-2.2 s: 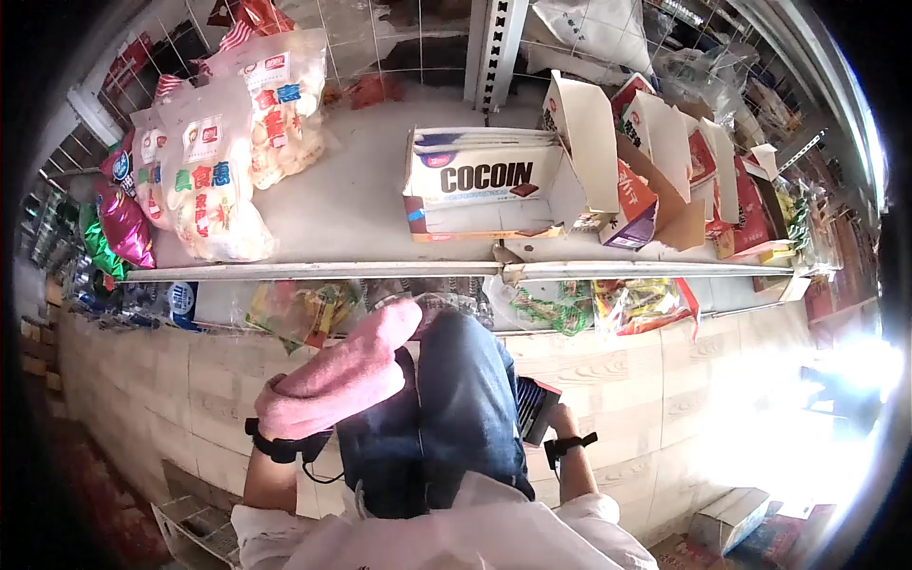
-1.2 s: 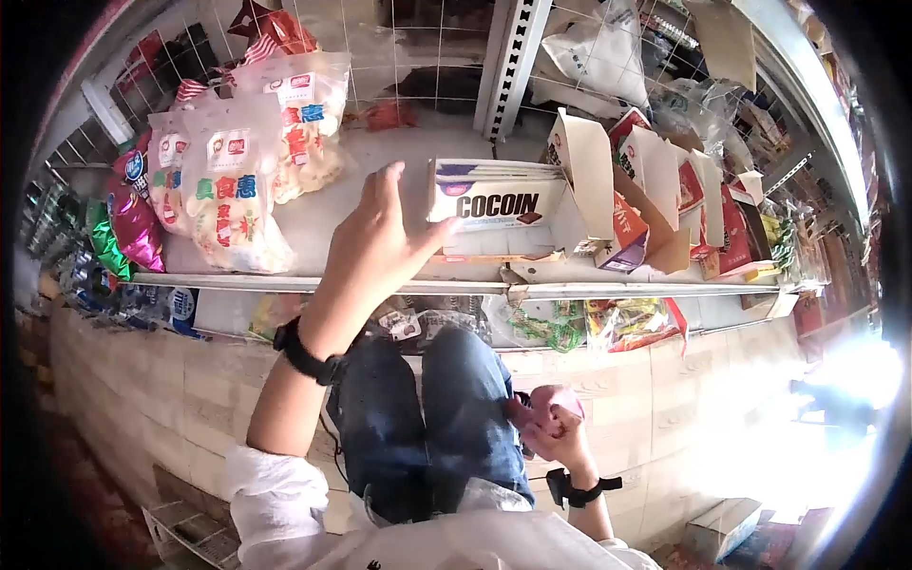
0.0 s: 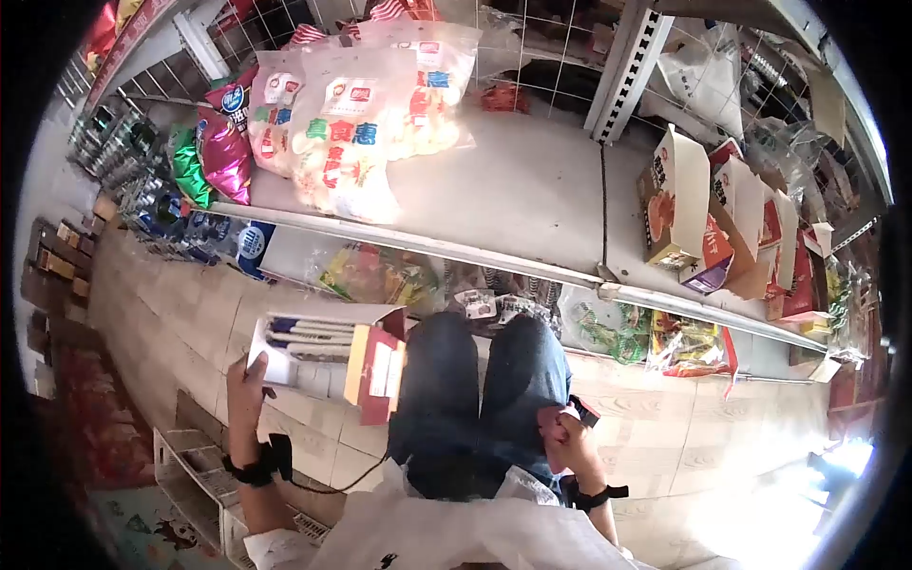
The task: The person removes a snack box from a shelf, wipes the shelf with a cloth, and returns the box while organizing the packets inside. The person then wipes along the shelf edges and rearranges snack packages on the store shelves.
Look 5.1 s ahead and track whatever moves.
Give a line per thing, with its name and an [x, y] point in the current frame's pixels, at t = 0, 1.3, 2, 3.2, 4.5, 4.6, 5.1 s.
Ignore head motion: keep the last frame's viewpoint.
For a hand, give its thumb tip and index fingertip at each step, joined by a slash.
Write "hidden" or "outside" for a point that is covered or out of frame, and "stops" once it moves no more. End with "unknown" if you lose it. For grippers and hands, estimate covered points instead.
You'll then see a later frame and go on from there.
pink cleaning cloth: [556, 433] [572, 170] [546, 190] [510, 146] [463, 187] [466, 185] [560, 221]
left hand: [265, 352]/[275, 364] [359, 330]/[360, 319] [467, 197]/[461, 172] [459, 195]/[454, 182] [436, 218]/[435, 209] [447, 223]/[447, 221] [522, 245]/[534, 198]
right hand: [545, 433]/[559, 428] [566, 154]/[569, 125] [543, 210]/[536, 172] [513, 150]/[486, 123] [430, 238]/[416, 214] [438, 241]/[422, 213] [536, 233]/[528, 208]

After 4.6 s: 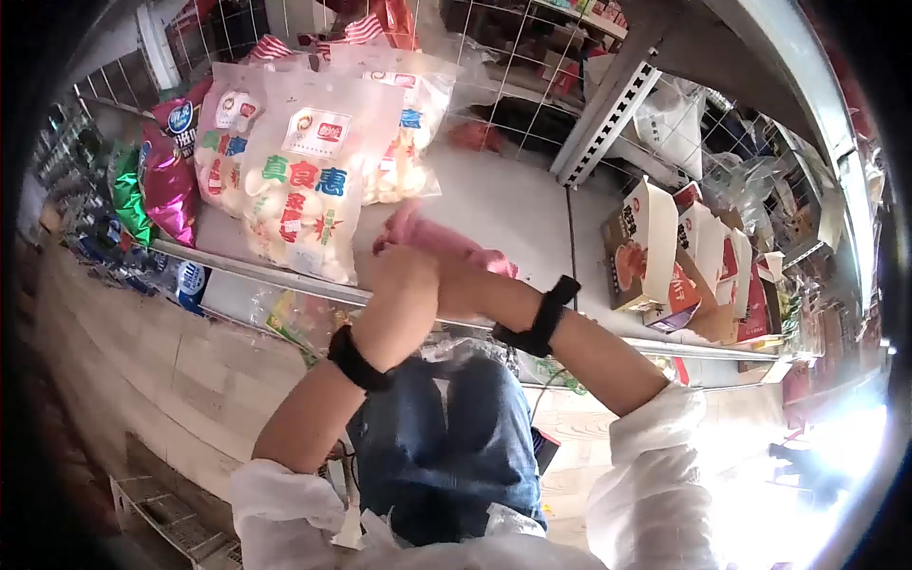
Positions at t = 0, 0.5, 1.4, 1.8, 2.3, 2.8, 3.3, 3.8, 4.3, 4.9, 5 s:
pink cleaning cloth: [439, 239] [538, 279] [529, 269] [495, 302] [497, 305] [498, 306] [501, 465] [511, 479] [551, 454] [519, 497] [518, 492]
box of white COCOIN packets: hidden hidden [327, 485] [327, 485] [326, 482] [303, 467] [383, 403] [548, 263] [571, 246] [566, 258] [566, 260]
box of black COCOIN packets: [544, 450] [544, 450] [544, 450] [544, 450] [544, 450] [544, 450] [544, 450] [544, 450] [544, 450] [526, 459] [525, 458]
left hand: [420, 282]/[419, 279] [500, 305]/[517, 259] [328, 307]/[336, 286] [264, 480]/[265, 474] [332, 504]/[331, 506] [298, 501]/[298, 496] [294, 423]/[287, 409] [494, 251]/[489, 262] [536, 227]/[525, 233] [525, 232]/[514, 227] [523, 236]/[508, 229]
right hand: [409, 300]/[390, 269] [515, 293]/[505, 265] [503, 295]/[509, 282] [500, 312]/[490, 296] [519, 304]/[498, 293] [517, 317]/[512, 301] [504, 473]/[491, 464] [511, 478]/[499, 476] [558, 445]/[556, 445] [523, 485]/[525, 483] [523, 485]/[526, 484]

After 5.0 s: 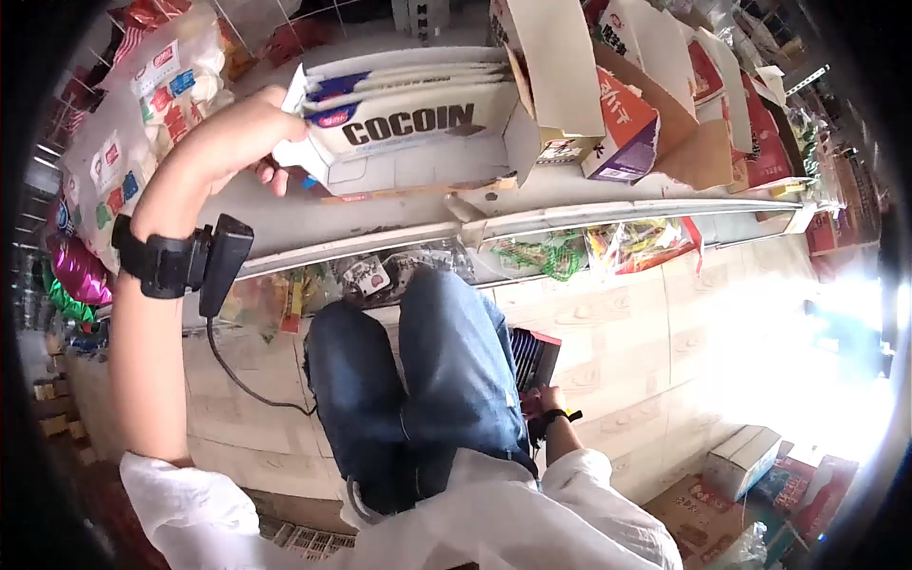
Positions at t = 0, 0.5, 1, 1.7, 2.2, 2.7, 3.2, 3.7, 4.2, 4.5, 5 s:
pink cleaning cloth: [532, 403] [579, 417] [615, 427] [509, 420] [470, 430] [466, 424] [384, 459] [330, 345] [336, 345] [331, 318] [335, 309]
box of black COCOIN packets: [533, 361] [574, 367] [517, 417] [401, 427] [369, 413] [365, 382] [307, 380] [216, 232] [243, 221] [237, 198] [233, 187]
left hand: [306, 127]/[304, 126] [310, 140]/[318, 134] [460, 446]/[446, 354] [342, 426]/[348, 382] [310, 408]/[319, 391] [300, 389]/[320, 380] [219, 420]/[237, 386] [109, 291]/[155, 284] [146, 269]/[175, 243] [147, 232]/[181, 232] [178, 240]/[177, 228]
right hand: [535, 394]/[539, 391] [593, 395]/[579, 404] [595, 408]/[605, 407] [470, 404]/[492, 404] [456, 406]/[450, 390] [447, 441]/[442, 366] [375, 428]/[373, 346] [279, 306]/[285, 180] [307, 299]/[307, 187] [278, 267]/[312, 179] [280, 241]/[310, 207]

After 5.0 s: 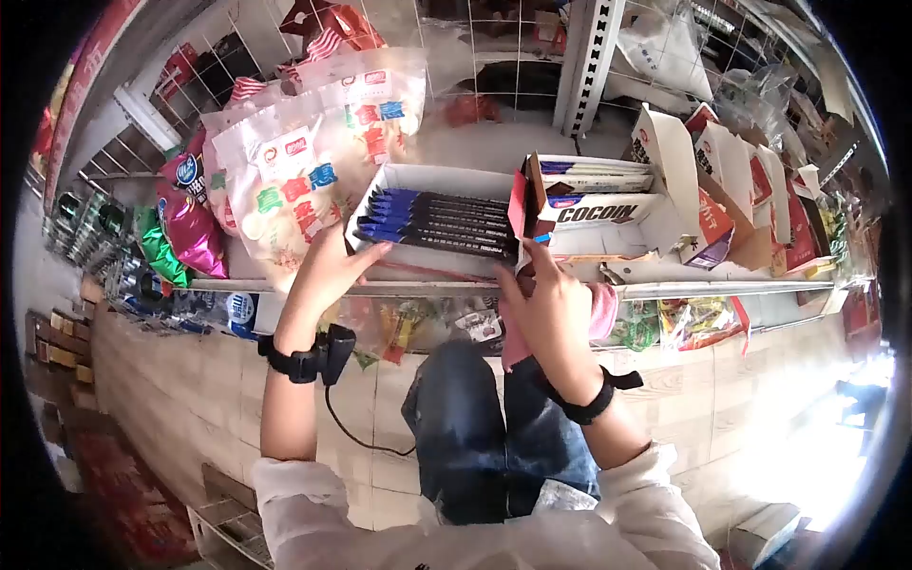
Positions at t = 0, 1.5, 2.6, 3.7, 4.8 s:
pink cleaning cloth: [534, 328] [583, 306] [573, 312] [655, 312] [633, 329]
box of white COCOIN packets: [596, 209] [596, 209] [596, 209] [593, 213] [600, 229]
box of black COCOIN packets: [437, 218] [462, 216] [454, 222] [451, 212] [447, 220]
left hand: [386, 244]/[378, 233] [476, 237]/[454, 179] [493, 248]/[469, 217] [479, 235]/[483, 211] [492, 270]/[504, 260]
right hand: [501, 270]/[527, 252] [503, 294]/[513, 273] [501, 298]/[510, 281] [620, 278]/[623, 250] [620, 275]/[621, 258]

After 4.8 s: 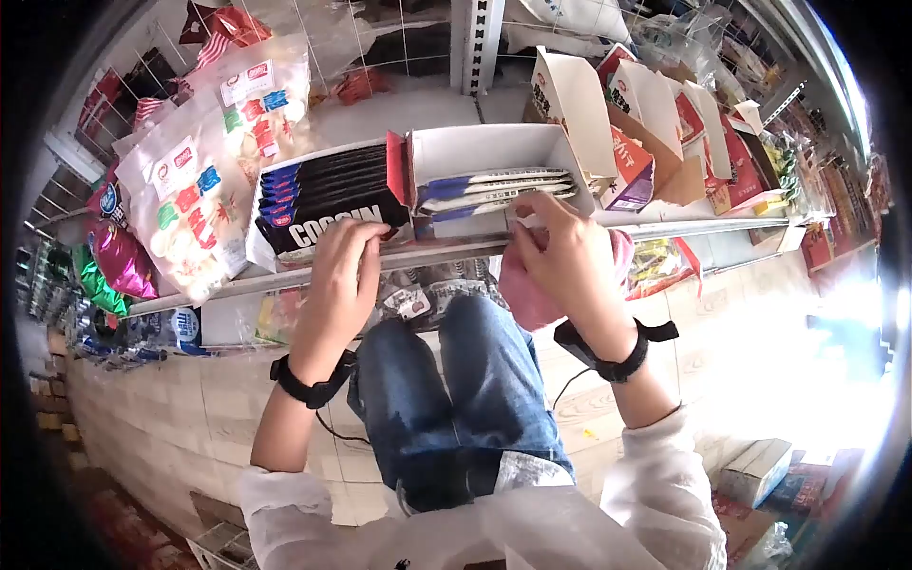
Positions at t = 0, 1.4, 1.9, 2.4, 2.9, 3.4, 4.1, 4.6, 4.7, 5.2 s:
pink cleaning cloth: [542, 285] [521, 221] [524, 235] [511, 253] [526, 269] [486, 282] [535, 262] [629, 237] [633, 245] [686, 240]
box of white COCOIN packets: [496, 182] [469, 175] [483, 177] stops
left hand: [373, 243]/[383, 230] [427, 230]/[434, 200] [434, 220]/[440, 208] [435, 219]/[441, 211] [425, 239]/[435, 224] outside outside [522, 281]/[528, 240] [526, 270]/[526, 236] [521, 251]/[525, 243]
right hand: [516, 228]/[517, 209] [521, 165]/[504, 125] [509, 171]/[526, 163] [524, 218]/[535, 146] [543, 235]/[542, 191] [428, 266]/[431, 253] [568, 236]/[585, 231] [615, 225]/[631, 215] [606, 224]/[619, 217] [696, 220]/[692, 225]

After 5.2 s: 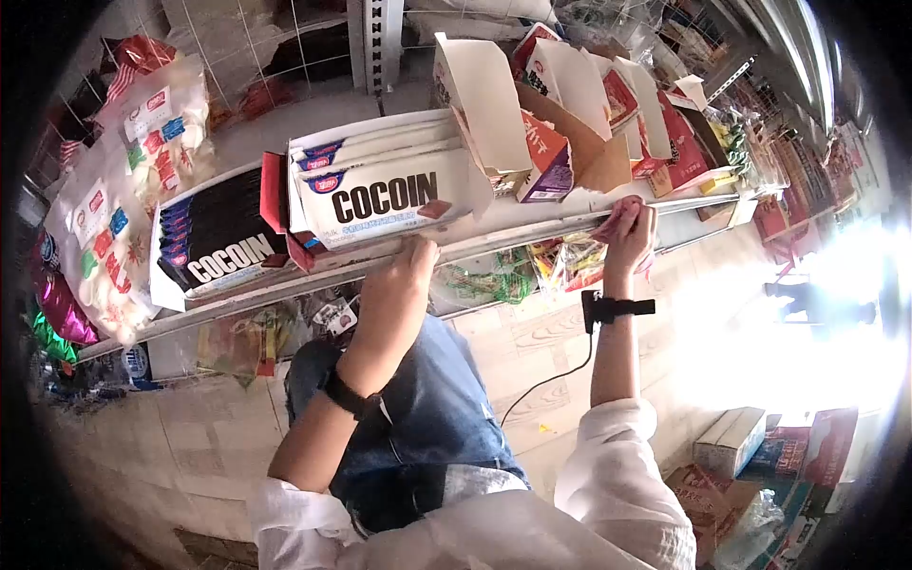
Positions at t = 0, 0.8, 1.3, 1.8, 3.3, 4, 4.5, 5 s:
pink cleaning cloth: [621, 228] [302, 308] [247, 345] [349, 386] [296, 359] [289, 269] [276, 254] [213, 301]
green and yellow snack packages in clear wrap: [242, 345] [242, 345] [242, 345] [229, 341] [268, 355] [276, 358] stops
left hand: [424, 262]/[426, 254] [310, 337]/[305, 312] [255, 365]/[248, 346] [251, 377]/[250, 368] [238, 394]/[243, 383] [272, 427]/[267, 432] [291, 422]/[255, 432] [292, 421]/[258, 431]
right hand: [632, 206]/[627, 211] [286, 318]/[277, 288] [248, 361]/[222, 332] [340, 385]/[333, 352] [289, 351]/[285, 321] [281, 259]/[282, 240] [261, 261]/[261, 245] [218, 301]/[208, 296]

